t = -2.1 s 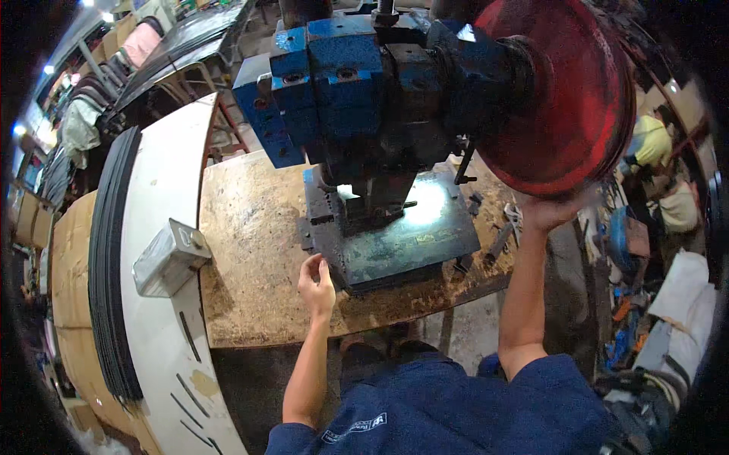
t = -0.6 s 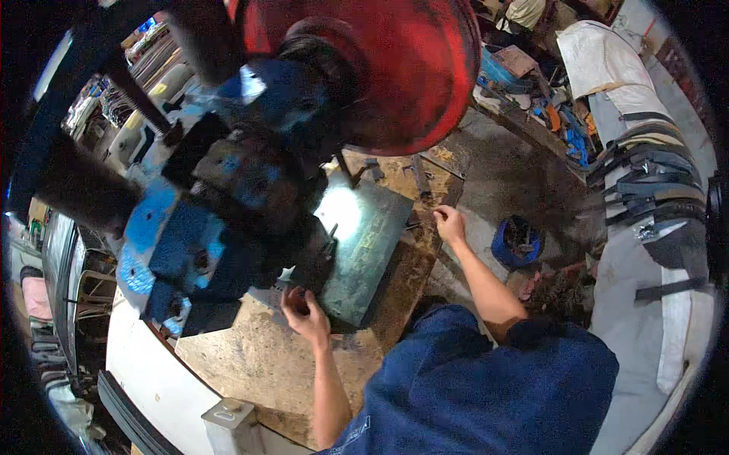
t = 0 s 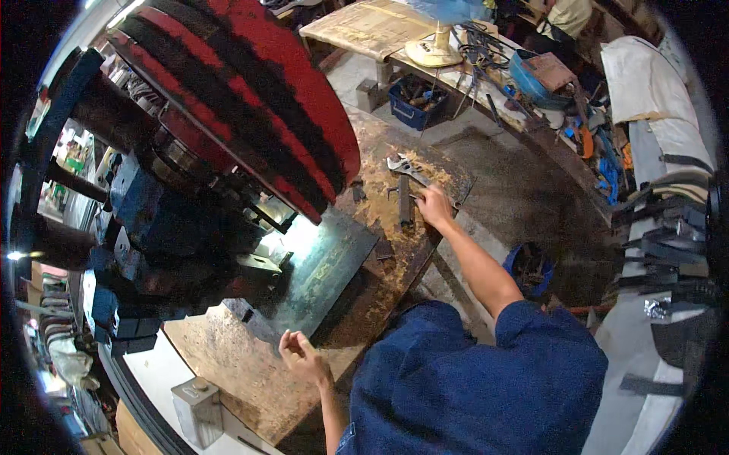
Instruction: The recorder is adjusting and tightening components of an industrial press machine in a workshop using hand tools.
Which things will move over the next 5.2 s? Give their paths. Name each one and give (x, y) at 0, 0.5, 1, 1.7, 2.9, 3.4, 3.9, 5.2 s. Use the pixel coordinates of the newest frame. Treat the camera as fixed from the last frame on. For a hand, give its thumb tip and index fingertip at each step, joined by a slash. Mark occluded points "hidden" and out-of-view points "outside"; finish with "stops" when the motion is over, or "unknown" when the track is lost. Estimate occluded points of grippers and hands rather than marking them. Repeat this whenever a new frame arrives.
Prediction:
metal T-handle hex key: hidden (407, 215) (411, 219) (300, 279) (302, 279) (292, 292) stops
left hand: (297, 337)/(288, 333) (333, 322)/(326, 318) (345, 314)/(340, 310) (297, 286)/(308, 278) (298, 285)/(311, 282) (285, 293)/(298, 286) (284, 291)/(296, 294) (281, 290)/(294, 294)
right hand: (420, 200)/(422, 195) (427, 207)/(427, 203) (409, 220)/(415, 211) (303, 288)/(307, 289) (316, 277)/(312, 292) (294, 305)/(300, 300) (294, 305)/(308, 313) (289, 309)/(304, 308)

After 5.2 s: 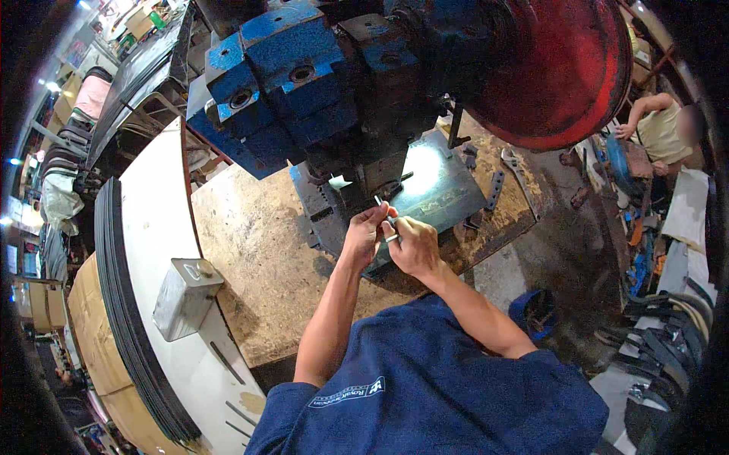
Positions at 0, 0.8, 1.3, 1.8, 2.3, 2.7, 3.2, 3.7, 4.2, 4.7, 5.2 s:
metal T-handle hex key: (386, 214) (383, 211) (407, 205) (403, 205) (405, 202) (406, 204) (404, 204) (403, 201) (405, 203) (387, 211) (386, 211)
left hand: (382, 204)/(391, 213) (382, 207)/(391, 210) (362, 203)/(342, 187) stops
right hand: (387, 224)/(399, 230) (398, 211)/(383, 225) (413, 210)/(417, 222) (410, 210)/(414, 226) (416, 205)/(410, 226) (413, 205)/(418, 229) (404, 217)/(413, 224) (413, 204)/(404, 222) (409, 212)/(406, 234) (384, 224)/(396, 234) (396, 210)/(399, 235)

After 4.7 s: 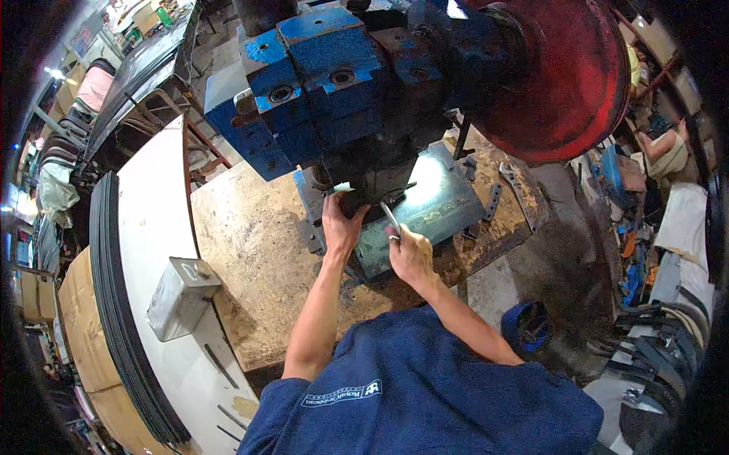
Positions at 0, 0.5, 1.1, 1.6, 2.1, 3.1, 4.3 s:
metal T-handle hex key: (391, 218) (391, 218) (390, 220) (394, 217) (407, 208) stops
right hand: (388, 230)/(399, 241) (401, 217)/(403, 242) (384, 229)/(399, 235) (392, 224)/(401, 221) (408, 215)/(409, 215) (409, 215)/(412, 207) (409, 223)/(420, 212)

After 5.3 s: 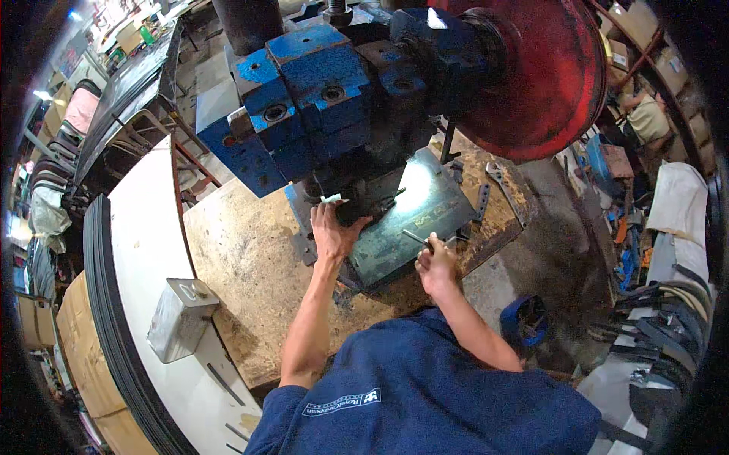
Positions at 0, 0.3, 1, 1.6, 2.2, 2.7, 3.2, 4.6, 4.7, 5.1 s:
metal T-handle hex key: (419, 240) (403, 240) (386, 226) (388, 227) (384, 226) (384, 227) (382, 231) (403, 220) stops
right hand: (435, 233)/(431, 245) (416, 241)/(410, 248) (393, 237)/(398, 236) (384, 240)/(394, 236) (390, 229)/(378, 242) (383, 243)/(391, 230) (380, 249)/(385, 224) (412, 217)/(402, 235) (420, 215)/(408, 233) (409, 220)/(412, 239)

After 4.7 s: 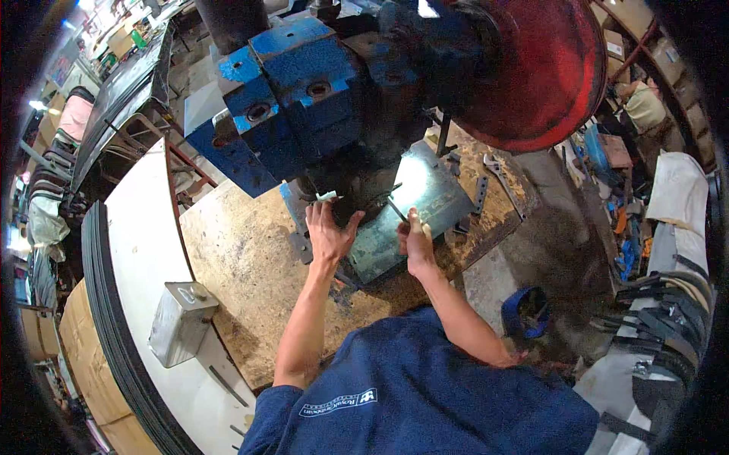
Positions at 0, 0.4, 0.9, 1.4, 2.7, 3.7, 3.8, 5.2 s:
metal T-handle hex key: (400, 213) (396, 212) (397, 213) (395, 212) (386, 224) (381, 225) (380, 224) (495, 193)
left hand: (361, 214)/(337, 200) (361, 214)/(337, 199) (361, 214)/(336, 200) (361, 214)/(336, 199) (345, 215)/(333, 195) (342, 215)/(333, 197) (342, 214)/(332, 197) (327, 225)/(316, 208)
right hand: (415, 209)/(404, 227) (404, 214)/(408, 233) (399, 220)/(407, 222) (407, 212)/(396, 227) (387, 235)/(397, 245) (377, 234)/(390, 239) (376, 234)/(390, 239) (489, 196)/(495, 179)

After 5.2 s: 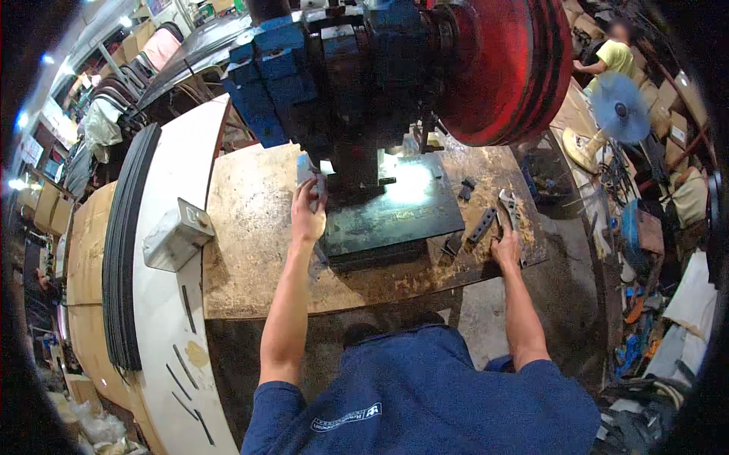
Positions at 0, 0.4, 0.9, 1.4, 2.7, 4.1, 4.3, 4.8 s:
metal T-handle hex key: (499, 227) (491, 243) (491, 243) (491, 243) (491, 243) (491, 243) (491, 243) hidden
left hand: (320, 198)/(315, 180) (183, 72)/(173, 64) outside unknown
right hand: (497, 234)/(508, 218) (597, 118)/(595, 118) outside outside outside (647, 127)/(633, 128) (423, 185)/(428, 178) (383, 174)/(391, 158)

